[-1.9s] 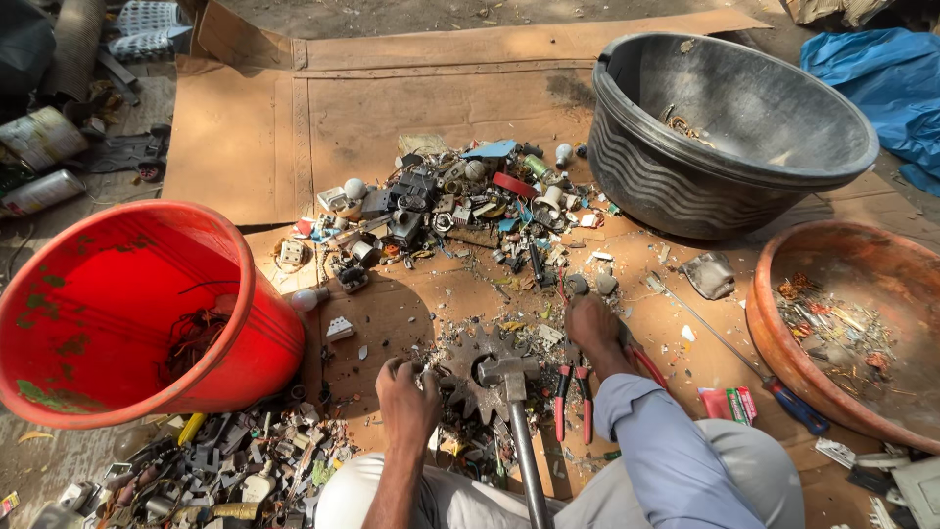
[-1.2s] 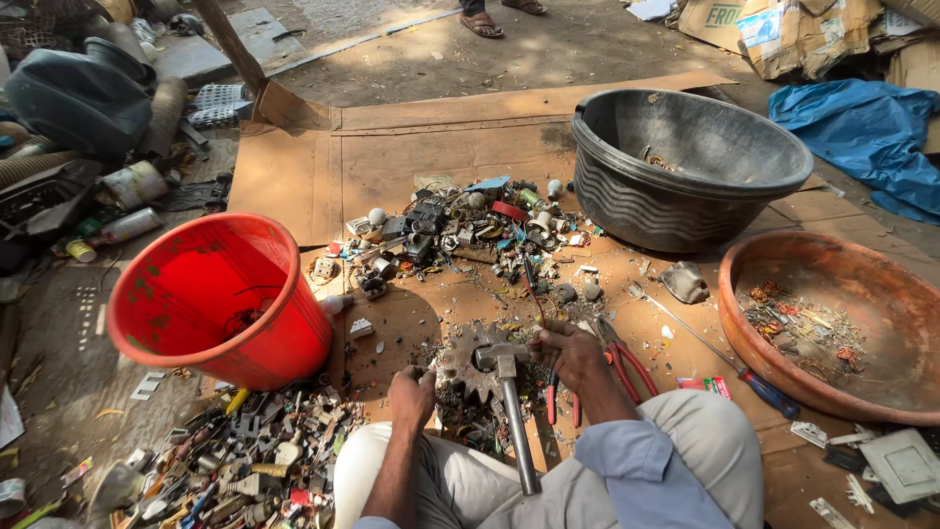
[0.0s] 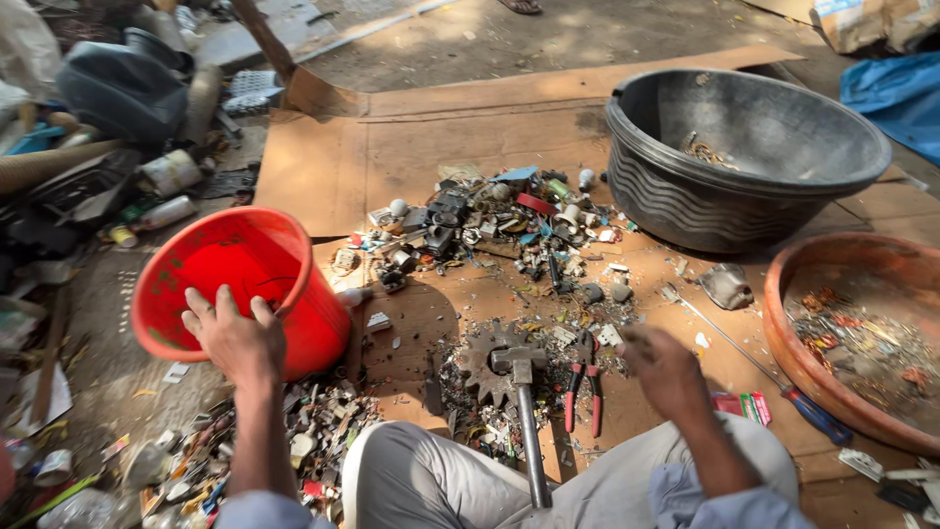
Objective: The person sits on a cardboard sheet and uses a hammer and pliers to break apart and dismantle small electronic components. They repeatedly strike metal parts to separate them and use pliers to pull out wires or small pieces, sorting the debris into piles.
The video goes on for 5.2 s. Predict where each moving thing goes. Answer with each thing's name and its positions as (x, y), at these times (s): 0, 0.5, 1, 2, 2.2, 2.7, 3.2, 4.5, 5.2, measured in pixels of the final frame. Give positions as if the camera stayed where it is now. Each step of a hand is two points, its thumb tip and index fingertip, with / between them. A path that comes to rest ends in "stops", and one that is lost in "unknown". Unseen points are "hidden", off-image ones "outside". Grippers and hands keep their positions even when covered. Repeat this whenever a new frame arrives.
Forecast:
narrow black electronic component: (555, 273) (555, 273) (534, 264) (458, 358) (462, 354) (497, 380) (564, 337) (479, 380) (446, 381)
left hand: (255, 298)/(226, 284) (456, 346)/(452, 341) (454, 339)/(453, 339) (467, 375)/(470, 356) (459, 369)/(468, 357) (487, 389)/(493, 380) (459, 373)/(464, 372) (471, 391)/(475, 375) (441, 376)/(444, 367)
right hand: (622, 351)/(630, 333) (578, 302)/(575, 292) (549, 265)/(549, 263) (507, 416)/(515, 415) (507, 410)/(519, 409) (517, 374)/(513, 373) (578, 342)/(579, 342) (482, 399)/(481, 394) (508, 397)/(517, 385)

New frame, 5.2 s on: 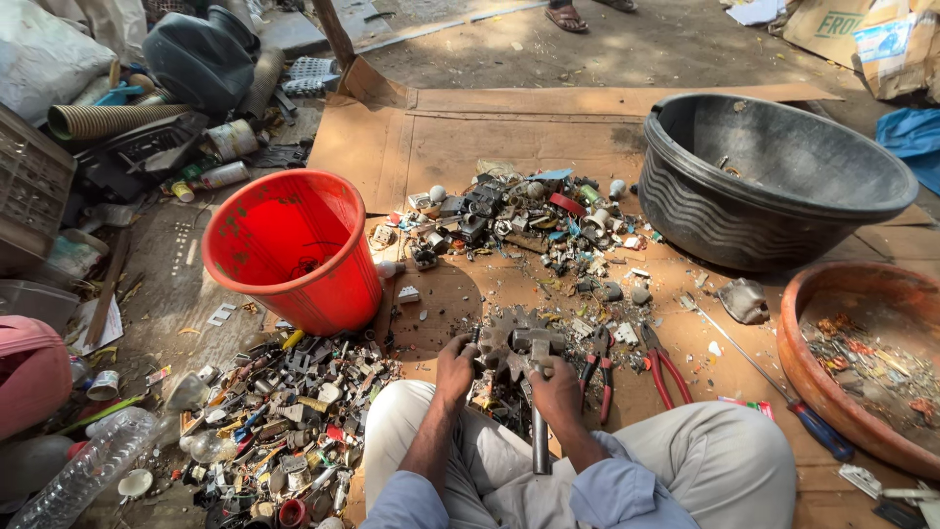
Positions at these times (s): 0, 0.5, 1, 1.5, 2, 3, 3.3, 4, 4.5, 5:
small grey metal component: hidden hidden hidden (590, 278) (599, 278) (480, 349) (471, 338) (489, 345) (469, 340) (517, 357)
left hand: (473, 344)/(476, 336) (388, 332)/(394, 324) (486, 332)/(477, 320) (485, 333)/(476, 326) (483, 328)/(481, 327) (471, 335)/(479, 334) (469, 339)/(468, 332) (484, 342)/(482, 340) (474, 342)/(467, 339) (506, 361)/(508, 354)
right hand: (533, 372)/(543, 363) (535, 368)/(546, 362) (610, 283)/(611, 279) (587, 283)/(584, 287) (607, 266)/(601, 268) (540, 342)/(532, 343) (491, 316)/(477, 306) (548, 377)/(559, 371) (556, 356)/(561, 356) (542, 353)/(547, 349)

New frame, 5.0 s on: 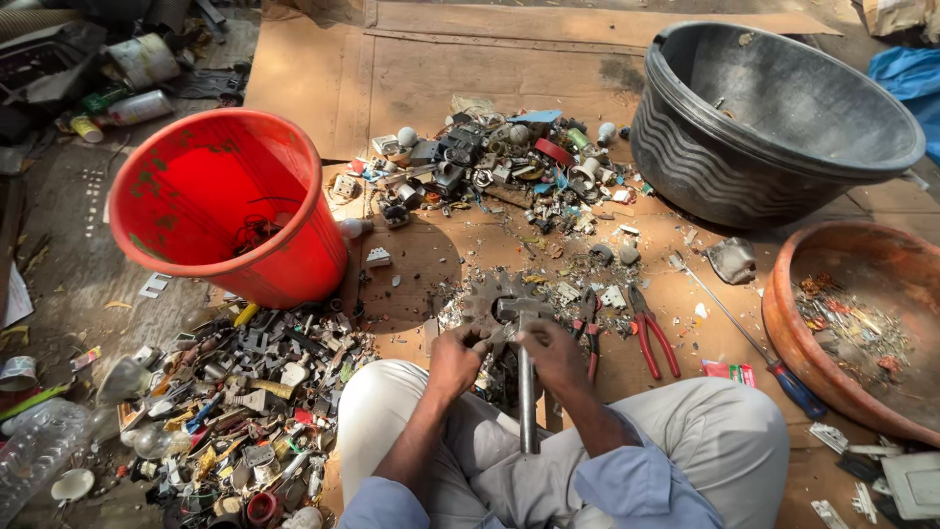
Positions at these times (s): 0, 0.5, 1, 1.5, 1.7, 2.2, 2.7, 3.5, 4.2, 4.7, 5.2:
steel hammer: (526, 364) (526, 364) (530, 364) (531, 331) (526, 337) (598, 333) (560, 300) (535, 329) (516, 337) (537, 322) (539, 323)
small grey metal component: (495, 339) (486, 350) (458, 329) (461, 314) stops
left hand: (482, 344)/(484, 336) (484, 361)/(488, 357) (460, 328)/(458, 326) (459, 326)/(463, 317) (460, 329)/(461, 316) (466, 318)/(463, 322) stops
right hand: (523, 334)/(528, 329) (536, 331)/(535, 328) (519, 354)/(523, 364) (516, 340)/(523, 333) (508, 345)/(523, 326) (561, 332)/(552, 323) (547, 310)/(549, 319) (519, 335)/(530, 323) (509, 345)/(531, 345) (522, 327)/(530, 309) (523, 333)/(534, 322)

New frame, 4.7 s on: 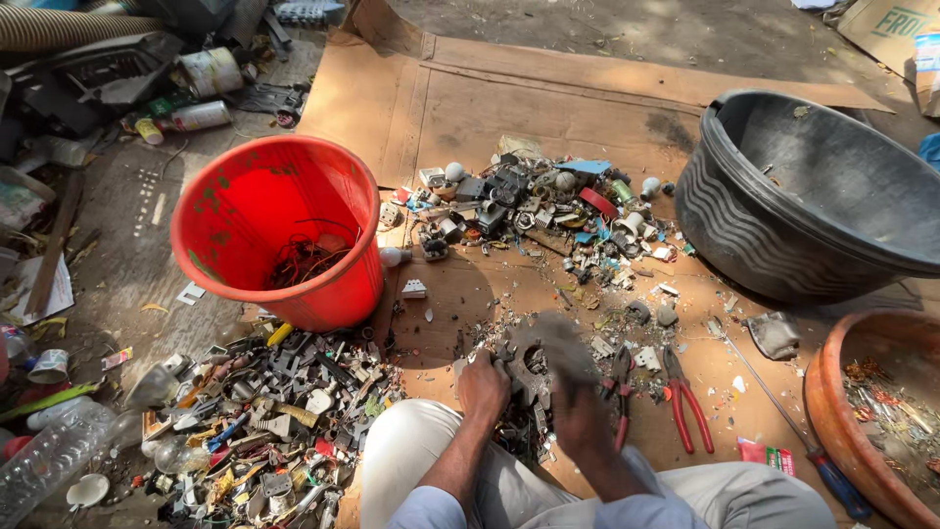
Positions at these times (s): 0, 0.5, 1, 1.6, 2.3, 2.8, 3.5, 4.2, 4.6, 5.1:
steel hammer: (573, 382) (576, 383) (547, 382) (580, 385) (541, 375) (576, 379) (581, 420) (549, 426) stops
small grey metal component: (491, 354) (492, 352) (491, 358) (491, 358) (487, 350) (491, 352) (485, 355) (470, 353) (492, 349) (488, 358)
left hand: (499, 361)/(491, 364) (499, 359)/(492, 362) (496, 370)/(496, 366) (490, 370)/(497, 367) (488, 364)/(495, 352) (491, 365)/(495, 364) (488, 355)/(488, 350) (463, 338)/(466, 343) (491, 344)/(492, 339) (490, 353)/(494, 352)
right hand: (557, 385)/(567, 367) (559, 392)/(570, 382) (538, 388)/(561, 363) (558, 379)/(562, 371) (533, 396)/(555, 397) (551, 372)/(560, 376) (563, 414)/(564, 424) (531, 343)/(532, 336) (521, 340)/(524, 337) (514, 344)/(520, 339)

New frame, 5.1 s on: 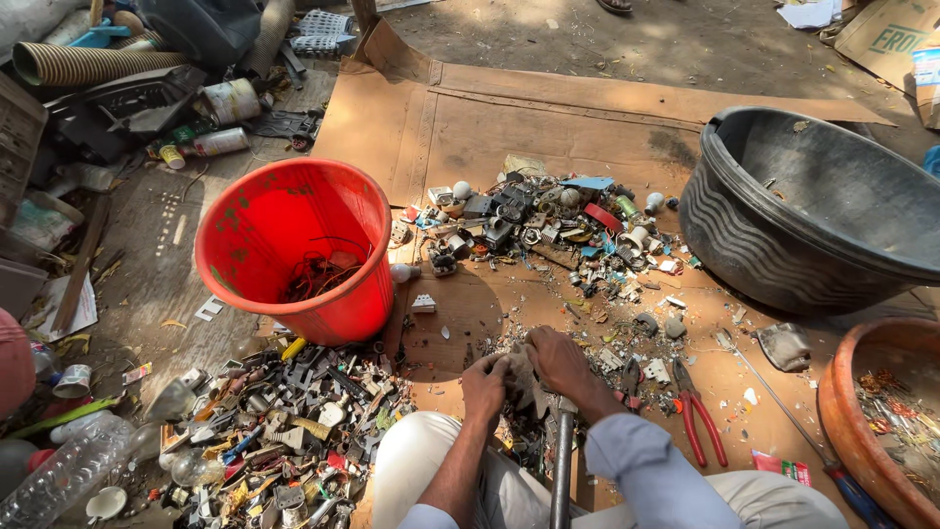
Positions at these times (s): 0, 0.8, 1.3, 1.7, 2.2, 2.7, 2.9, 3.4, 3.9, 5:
small grey metal component: (502, 363) (558, 465) (577, 499) (581, 509) (583, 498) (602, 526) (607, 516) (600, 459) (590, 435) (585, 438)
left hand: (504, 359)/(508, 358) (553, 457)/(558, 462) (573, 488)/(580, 496) (580, 477)/(579, 494) (577, 493)/(592, 492) (596, 514)/(606, 523) (601, 502)/(607, 517) (591, 451)/(602, 443) (588, 433)/(594, 435) (580, 434)/(592, 442)
right hand: (527, 349)/(534, 344) (570, 458)/(566, 475) (588, 506)/(586, 501) (592, 525)/(601, 518) (594, 489)/(579, 494) (615, 526)/outside (626, 516)/outside (619, 451)/(609, 472) (602, 438)/(594, 443) (592, 447)/(578, 445)

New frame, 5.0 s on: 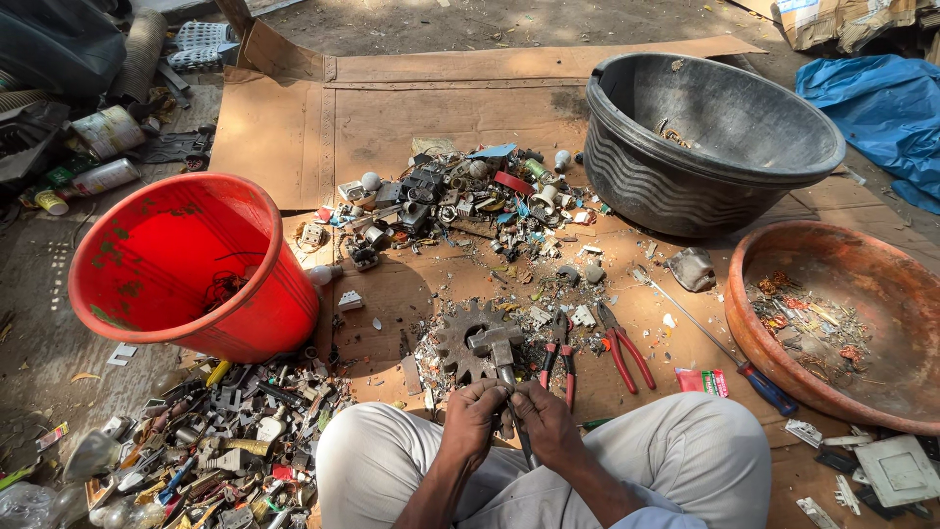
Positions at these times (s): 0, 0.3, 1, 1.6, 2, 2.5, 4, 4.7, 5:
left hand: (502, 388)/(515, 394) (503, 389)/(513, 395) (492, 396)/(503, 402) (412, 355)/(419, 366) (349, 358)/(355, 343) (307, 334)/(296, 335) (308, 357)/(308, 363) (464, 363)/(465, 334) (479, 371)/(482, 343)
right hand: (515, 398)/(504, 399) (516, 400)/(516, 391) (508, 410)/(506, 402) (486, 396)/(483, 390) (415, 390)/(415, 387) (426, 410)/(425, 406) (418, 406)/(419, 405) (637, 309)/(627, 313) (535, 375)/(535, 356)

